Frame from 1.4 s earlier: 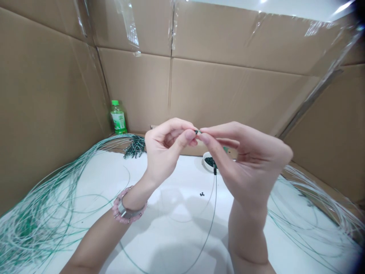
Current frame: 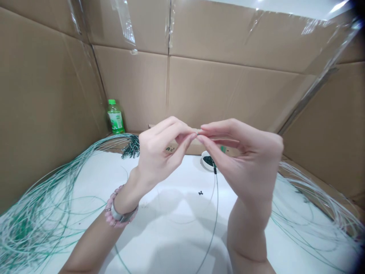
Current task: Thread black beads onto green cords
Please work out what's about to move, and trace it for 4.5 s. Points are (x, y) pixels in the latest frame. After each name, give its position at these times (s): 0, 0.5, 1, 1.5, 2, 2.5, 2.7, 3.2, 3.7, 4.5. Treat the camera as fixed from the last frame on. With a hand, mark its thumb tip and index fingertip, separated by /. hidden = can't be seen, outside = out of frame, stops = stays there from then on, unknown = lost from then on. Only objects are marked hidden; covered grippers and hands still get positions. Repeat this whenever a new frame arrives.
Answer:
green cord: (209, 247) (201, 244) (200, 245) (208, 247) (215, 242) (211, 243) (206, 241) (203, 243) stops
small black bead: (200, 193) (200, 193) (200, 193) (200, 193) (209, 191) (197, 153) (191, 130) (190, 134) (192, 133) (197, 136)
left hand: (196, 137)/(198, 139) (187, 129)/(185, 135) (190, 131)/(187, 136) (198, 180)/(197, 179) (197, 193)/(197, 194) (203, 171)/(200, 171) (190, 131)/(190, 135) (190, 133)/(192, 135) (192, 135)/(192, 135) (197, 137)/(198, 136)
right hand: (202, 138)/(202, 138) (201, 139)/(196, 133) (198, 146)/(195, 145) (210, 134)/(208, 142) (214, 133)/(213, 143) (216, 132)/(215, 140) (209, 135)/(207, 140) (198, 143)/(192, 143) (200, 142)/(193, 143) (204, 143)/(196, 147)

